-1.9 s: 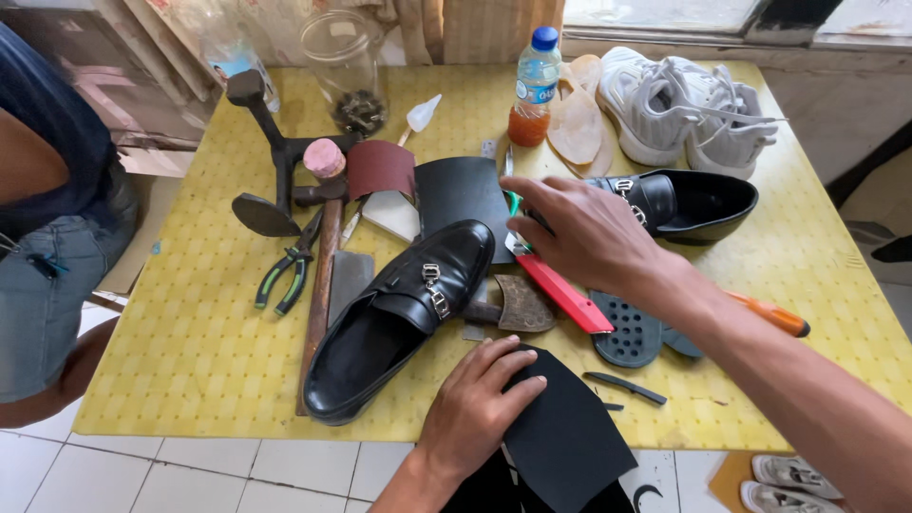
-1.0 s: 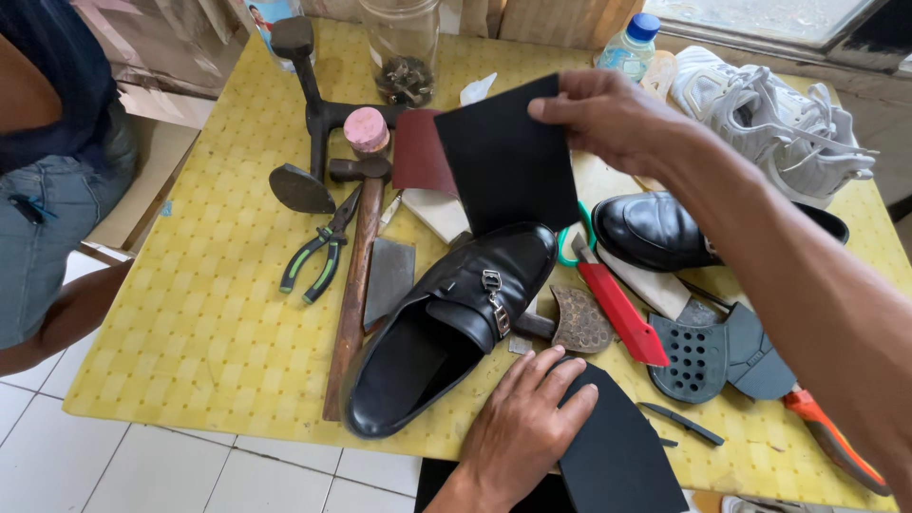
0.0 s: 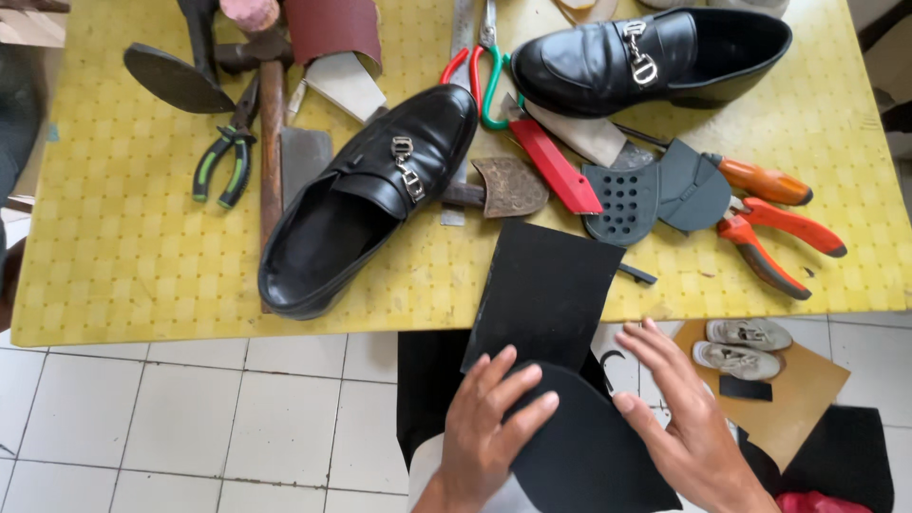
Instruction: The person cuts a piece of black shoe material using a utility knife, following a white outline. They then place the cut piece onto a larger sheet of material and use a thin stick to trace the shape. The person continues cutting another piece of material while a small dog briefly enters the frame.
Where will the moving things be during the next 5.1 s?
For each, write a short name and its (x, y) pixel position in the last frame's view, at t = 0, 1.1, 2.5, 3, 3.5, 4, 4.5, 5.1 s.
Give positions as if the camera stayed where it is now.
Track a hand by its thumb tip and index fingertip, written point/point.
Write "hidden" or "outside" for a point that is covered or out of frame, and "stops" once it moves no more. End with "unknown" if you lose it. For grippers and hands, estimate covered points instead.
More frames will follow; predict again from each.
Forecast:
rectangular black rubber sheet: (544, 299) (544, 299) (525, 268) (519, 293) (501, 340) (450, 307) (514, 298) (509, 303)
black ribbed half sole: (584, 445) (760, 357) (707, 363) (696, 363) (647, 381) (677, 360) (696, 293) (611, 283)
left hand: (533, 414)/(553, 401) outside (463, 331)/(468, 305) (450, 344)/(457, 320) (423, 341)/(436, 321) (393, 373)/(384, 346) (520, 388)/(536, 389) (483, 402)/(481, 376)
right hand: (622, 398)/(615, 338) (767, 405)/(763, 365) (724, 405)/(722, 373) (715, 407)/(710, 378) (678, 424)/(673, 396) (707, 411)/(686, 375) (767, 356)/(708, 319) (647, 353)/(641, 309)

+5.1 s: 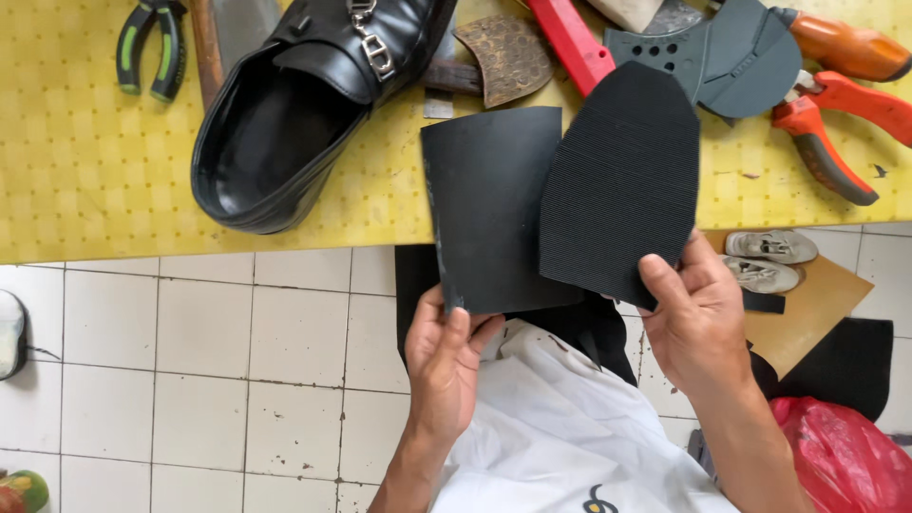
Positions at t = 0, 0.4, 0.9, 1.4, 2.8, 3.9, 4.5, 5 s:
rectangular black rubber sheet: (496, 211) (497, 208) (498, 209) (498, 204) (499, 207) (506, 215) (510, 258) (508, 258)
black ribbed half sole: (620, 185) (521, 205) (521, 209) (516, 209) (512, 209) (516, 214) (515, 258) (515, 259)
left hand: (463, 321)/(465, 293) (489, 321)/(483, 307) (485, 312)/(485, 306) (484, 310)/(483, 306) (477, 307)/(477, 308) (492, 282)/(510, 263) (488, 319)/(495, 292) (486, 319)/(496, 291)
right hand: (655, 267)/(653, 216) (556, 280)/(565, 229) (569, 280)/(591, 219) (581, 285)/(591, 238) (574, 287)/(564, 238) (558, 281)/(549, 219) (510, 330)/(464, 219) (510, 297)/(478, 200)

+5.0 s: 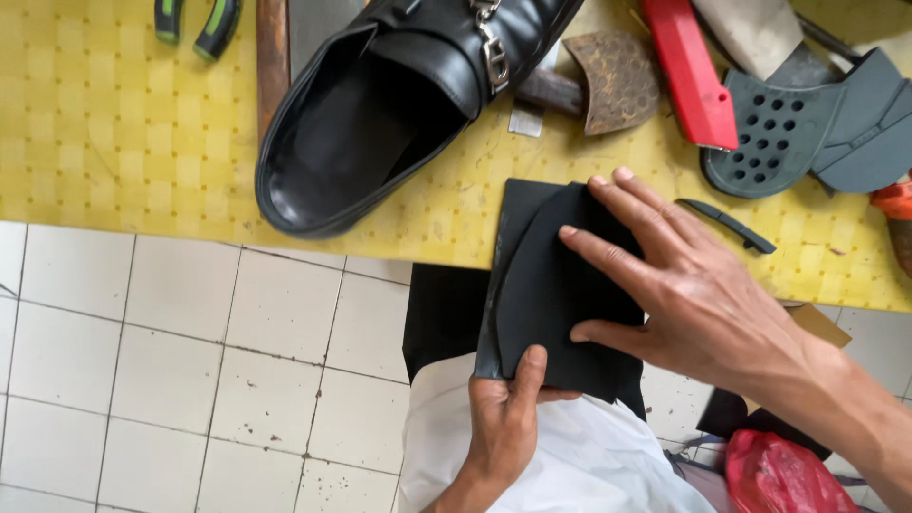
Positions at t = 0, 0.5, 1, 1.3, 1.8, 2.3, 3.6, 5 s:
rectangular black rubber sheet: (559, 288) (555, 280) (555, 277) (558, 259) (567, 255) (554, 251) stops
black ribbed half sole: (570, 292) (568, 287) (570, 286) (569, 267) (575, 258) (565, 253) stops
red utility knife: (690, 68) (690, 68) (690, 68) (690, 68) (690, 68) (690, 68) (690, 68) outside
left hand: (538, 358)/(544, 322) (537, 358)/(547, 322) (544, 352)/(555, 330) (541, 326)/(540, 292) (508, 341)/(470, 301) (602, 296)/(601, 255) (587, 317)/(605, 253) (590, 308)/(621, 248)
right hand: (575, 342)/(564, 237) (580, 345)/(564, 218) (580, 336)/(574, 211) (575, 317)/(584, 199) (581, 346)/(565, 215) (576, 328)/(577, 214) (829, 226)/(896, 108) (690, 68)/(676, 75)

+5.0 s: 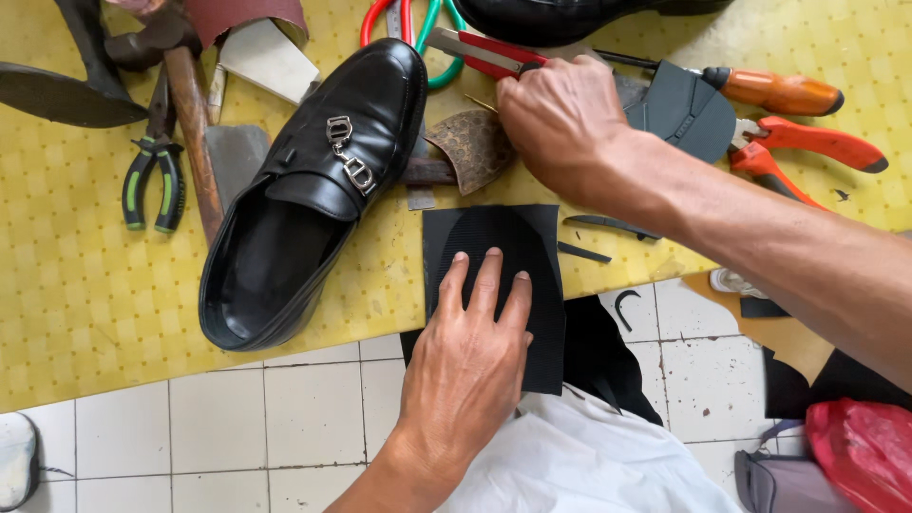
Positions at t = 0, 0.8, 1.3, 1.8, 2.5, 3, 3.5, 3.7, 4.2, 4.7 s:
red utility knife: (499, 58) (521, 70) stops
thin yellow stick: (482, 104) (582, 82) (621, 188) (558, 212) (590, 296) (626, 311) (375, 358) (378, 332) (402, 291) hidden
left hand: (522, 337)/(523, 280) (522, 347)/(527, 265) (524, 342)/(529, 260) (525, 341)/(532, 262) (526, 339)/(533, 258) (538, 332)/(535, 264) (548, 330)/(536, 298) (560, 322)/(532, 276) (548, 315)/(516, 264) (563, 316)/(531, 256)
right hand: (542, 119)/(534, 127) (607, 129)/(580, 25) (604, 211)/(577, 190) (559, 230)/(537, 220) (586, 316)/(576, 306) (629, 317)/(591, 301) (410, 352)/(397, 354) (414, 326)/(405, 326) (432, 287)/(422, 289) (477, 196)/(470, 193)

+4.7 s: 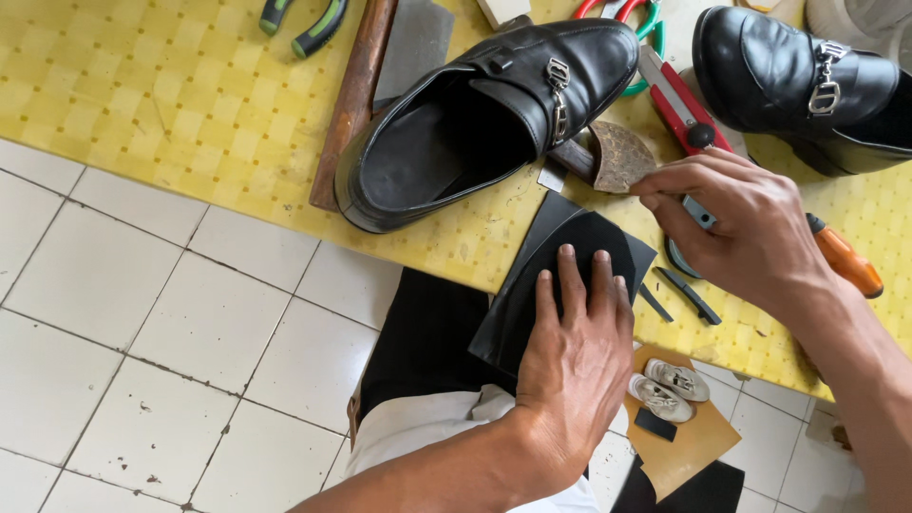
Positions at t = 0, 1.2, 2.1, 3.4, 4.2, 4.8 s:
rectangular black rubber sheet: (561, 292) (560, 298) (561, 302) (577, 295) (573, 321) (572, 358)
black ribbed half sole: (570, 296) (575, 312) (573, 320) (602, 320) (816, 198) (650, 120)
thin yellow stick: hidden (606, 227) (553, 309) (633, 362) (706, 252) (756, 176)
left hand: (622, 350)/(622, 285) (557, 387)/(564, 355) (543, 358)/(550, 402) (487, 349)/(576, 352) (536, 397)/(557, 370) (564, 394)/(575, 372)
right hand: (645, 207)/(640, 201) (625, 325)/(599, 256) (577, 327)/(558, 310) (576, 415)/(609, 360) (883, 291)/(867, 265) (714, 203)/(707, 185)

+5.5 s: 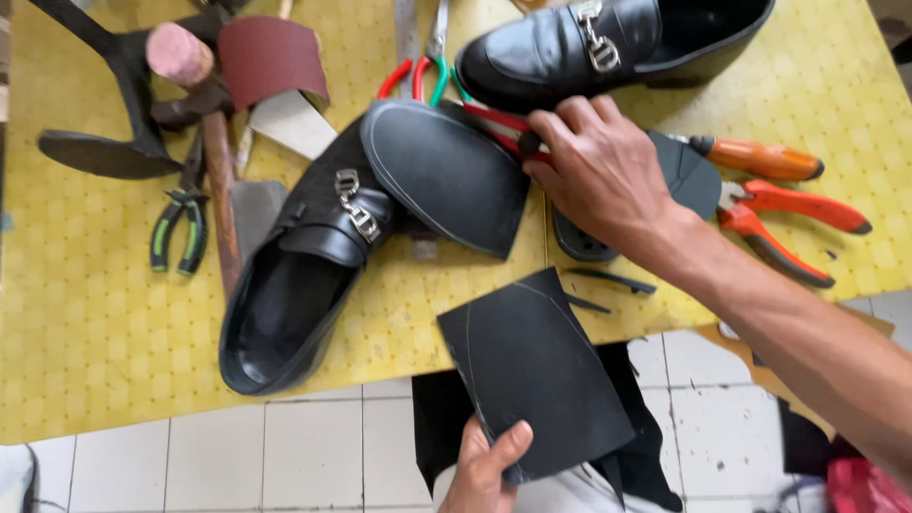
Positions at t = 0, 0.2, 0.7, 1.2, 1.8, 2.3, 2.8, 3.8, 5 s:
rectangular black rubber sheet: (534, 373) (531, 363) (524, 360) (492, 381) (494, 381) (493, 393) (537, 449) (556, 454) (564, 450)
red utility knife: (513, 134) (518, 122) (792, 281) (635, 419) (637, 447) (602, 450) outside outside (648, 488)
left hand: (527, 430)/(523, 390) (524, 455)/(534, 394) (523, 461)/(520, 412) outside/(548, 460) (549, 439)/(517, 400) (534, 454)/(549, 435) outside outside/(609, 510) outside
right hand: (534, 171)/(541, 130) (536, 172)/(548, 130) (728, 348)/(722, 316) (586, 458)/(572, 416) (639, 477)/(613, 424) (621, 480)/(593, 423) outside/(614, 489) outside/(635, 490) outside/(639, 459)

